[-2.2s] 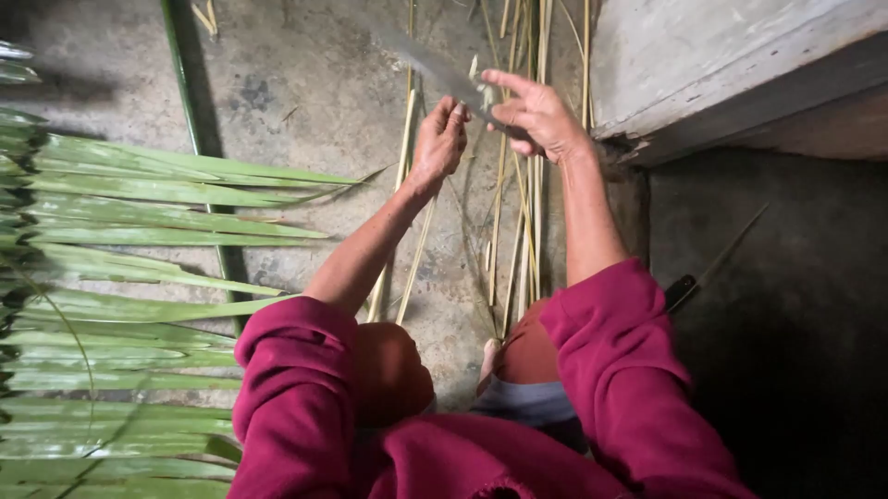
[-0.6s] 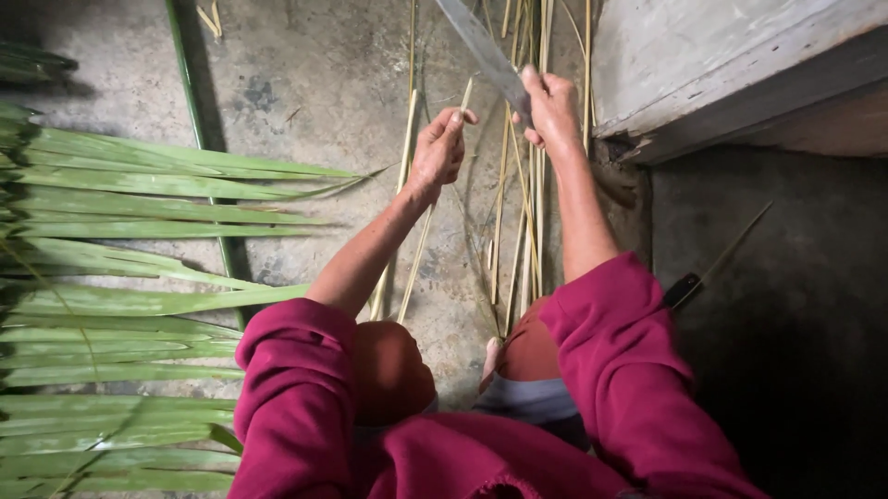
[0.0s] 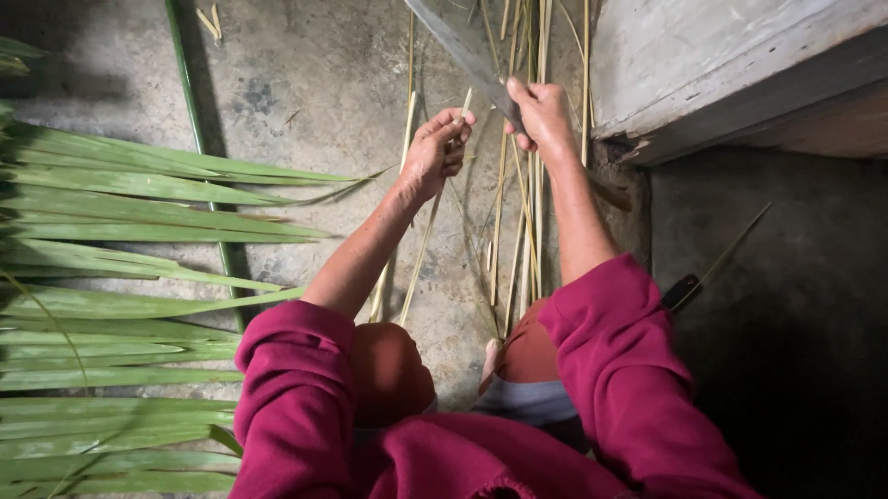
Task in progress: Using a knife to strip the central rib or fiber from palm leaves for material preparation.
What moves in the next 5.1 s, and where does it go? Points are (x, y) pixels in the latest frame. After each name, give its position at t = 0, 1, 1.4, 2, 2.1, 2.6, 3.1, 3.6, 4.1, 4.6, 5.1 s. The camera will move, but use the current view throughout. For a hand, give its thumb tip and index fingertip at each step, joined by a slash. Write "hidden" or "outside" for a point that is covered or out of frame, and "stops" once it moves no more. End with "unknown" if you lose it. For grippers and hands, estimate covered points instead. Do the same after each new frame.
large steel knife: (480, 73) (449, 81) (453, 81) (447, 76) (447, 76) (489, 52) (478, 65) (450, 80) (450, 81) (449, 81) (463, 75)
thin palm rib strip: (433, 215) (416, 224) (416, 227) (425, 219) (425, 219) (463, 208) (421, 217) (426, 216) (428, 216) (430, 216) (421, 214)
left hand: (460, 121)/(470, 120) (461, 110)/(458, 112) (460, 105)/(458, 111) (457, 106)/(456, 112) (458, 104)/(456, 112) (486, 135)/(490, 138) (456, 97)/(460, 74) (458, 100)/(462, 99) (457, 103)/(465, 94) (458, 107)/(466, 102) (458, 90)/(460, 97)
right hand: (511, 87)/(504, 105) (476, 125)/(470, 75) (476, 126)/(472, 75) (470, 118)/(470, 74) (470, 117)/(470, 74) (492, 82)/(498, 55) (497, 107)/(499, 58) (483, 125)/(474, 67) (483, 127)/(473, 72) (479, 123)/(471, 76) (488, 120)/(482, 66)

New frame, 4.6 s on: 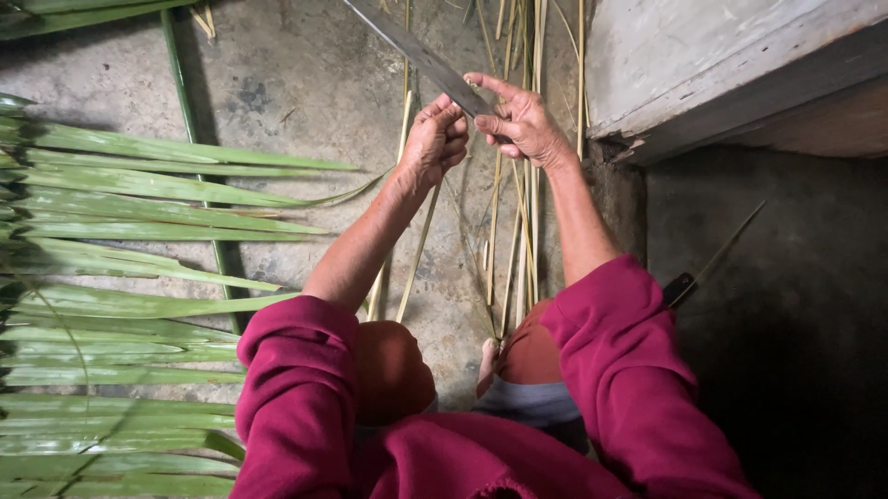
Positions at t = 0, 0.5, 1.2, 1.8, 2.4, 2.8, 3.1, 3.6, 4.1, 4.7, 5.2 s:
large steel knife: (448, 79) (462, 73) (448, 82) (447, 76) (447, 75) (477, 63) (453, 75) (449, 75) (450, 69) (459, 57) (488, 33)
thin palm rib strip: (429, 215) (420, 212) (417, 212) (421, 213) (416, 217) (424, 211) (424, 211) (423, 210) (422, 207) (431, 202) (432, 192)
left hand: (457, 105)/(466, 101) (458, 88)/(459, 95) (454, 96)/(462, 91) (456, 114)/(468, 90) (470, 105)/(464, 113) (462, 98)/(471, 92) (462, 99)/(468, 82) (460, 106)/(468, 86) (465, 91)/(475, 91) (476, 82)/(482, 88) (466, 85)/(478, 73)
right hand: (478, 121)/(470, 74) (488, 118)/(481, 64) (475, 126)/(473, 63) (477, 119)/(476, 65) (477, 118)/(478, 69) (493, 105)/(497, 57) (478, 120)/(484, 59) (472, 119)/(475, 60) (475, 116)/(479, 57) (483, 103)/(488, 53) (499, 89)/(514, 42)

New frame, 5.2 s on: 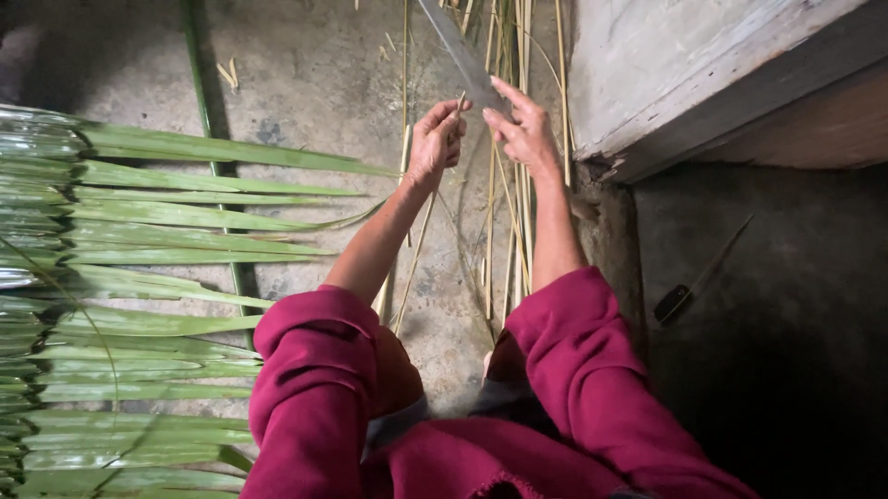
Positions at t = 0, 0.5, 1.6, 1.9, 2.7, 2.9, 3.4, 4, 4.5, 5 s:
large steel knife: (472, 69) (450, 100) (454, 102) (453, 101) (472, 78) (471, 81) (466, 103) (470, 91) stops
left hand: (454, 116)/(465, 105) (459, 115)/(462, 112) (460, 119)/(459, 107) (460, 121)/(457, 110) (453, 112)/(462, 101) (452, 112)/(464, 102) (449, 116)/(450, 119) (455, 128)/(459, 130) (462, 131)/(470, 115) (471, 129)/(470, 124)
right hand: (485, 119)/(496, 76) (477, 144)/(485, 78) (479, 140)/(480, 89) (480, 137)/(480, 90) (485, 124)/(499, 88) (487, 122)/(496, 99) (490, 123)/(488, 119) (494, 114)/(503, 141) (477, 118)/(498, 114) (485, 119)/(496, 95)

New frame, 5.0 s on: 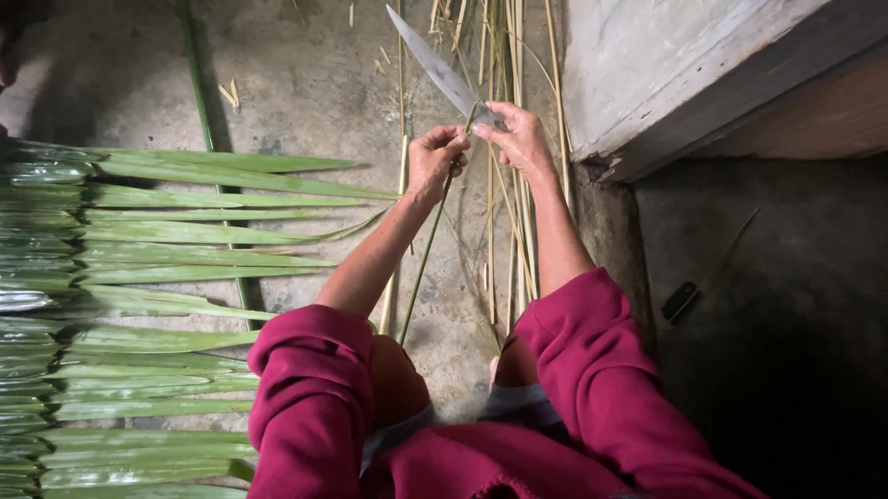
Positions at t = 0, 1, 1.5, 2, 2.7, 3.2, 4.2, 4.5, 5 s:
left hand: (465, 137)/(464, 132) (470, 137)/(474, 136) (476, 140)/(480, 127) (472, 141)/(478, 125) (473, 143)/(478, 132) stops

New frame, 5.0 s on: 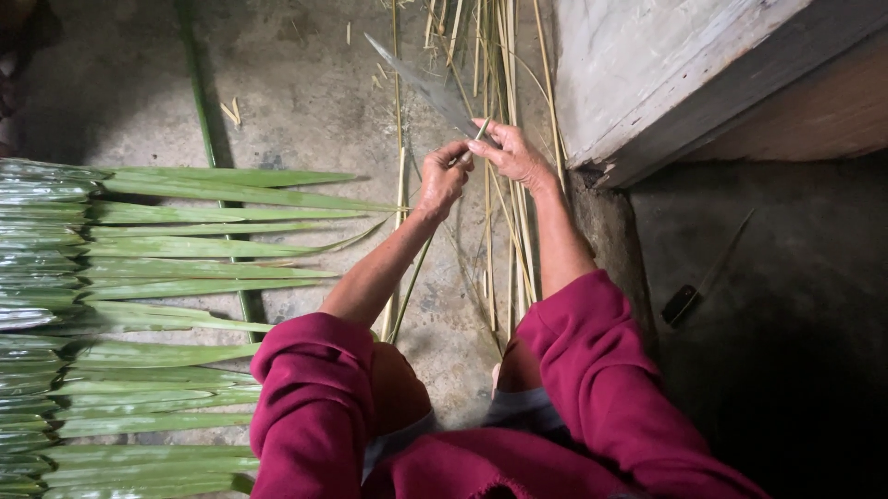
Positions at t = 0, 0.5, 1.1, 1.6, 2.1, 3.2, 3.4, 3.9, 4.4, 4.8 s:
thin palm rib strip: (430, 238) (422, 250) (424, 245) (417, 253) (420, 249) (424, 245) (423, 244) (419, 253) stops

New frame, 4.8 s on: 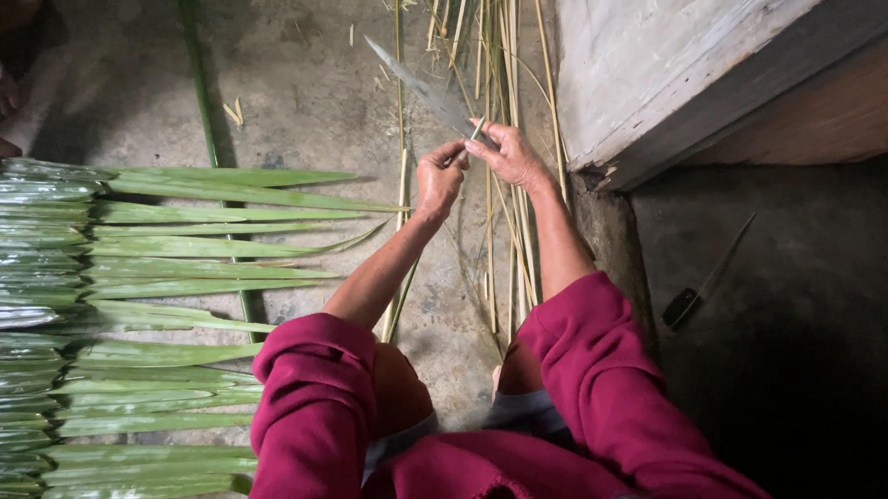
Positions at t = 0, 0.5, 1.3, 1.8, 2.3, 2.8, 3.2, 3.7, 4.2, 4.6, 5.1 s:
thin palm rib strip: (419, 255) (422, 254) (423, 257) (416, 269) (423, 258) (421, 261) (422, 261) (423, 260) (417, 270) (423, 262) (405, 290)

